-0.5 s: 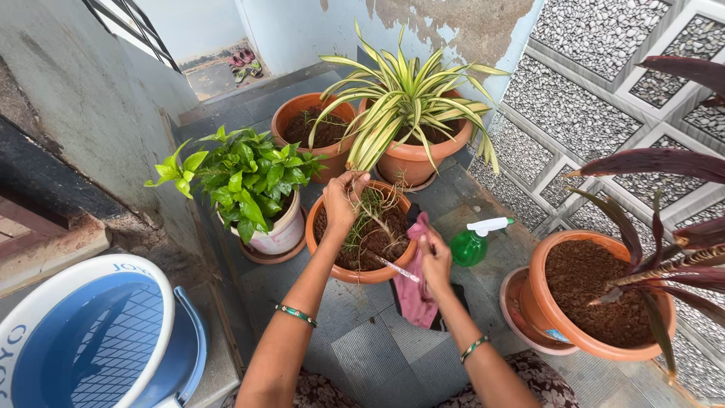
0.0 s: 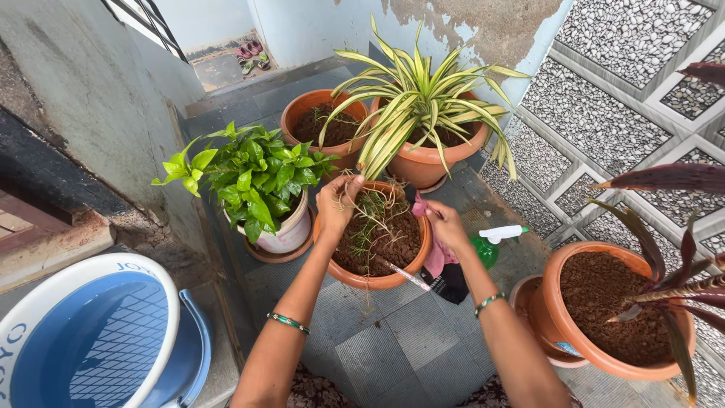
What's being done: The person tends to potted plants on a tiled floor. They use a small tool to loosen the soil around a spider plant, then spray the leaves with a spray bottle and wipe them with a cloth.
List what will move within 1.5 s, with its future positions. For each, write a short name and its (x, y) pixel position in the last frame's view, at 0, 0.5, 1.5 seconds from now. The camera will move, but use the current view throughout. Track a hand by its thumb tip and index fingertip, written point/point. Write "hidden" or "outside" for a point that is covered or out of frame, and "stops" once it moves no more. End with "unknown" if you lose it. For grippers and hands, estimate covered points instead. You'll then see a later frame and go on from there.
pink and black cloth: (439, 256) (424, 285) (444, 231)
terracotta pot with thin straggly plant: (372, 236) (380, 235) (387, 240)
left hand: (361, 177)/(357, 180) (352, 212)/(341, 213) (376, 198)/(353, 184)
right hand: (425, 210)/(419, 202) (436, 250)/(435, 238) (444, 215)/(437, 205)

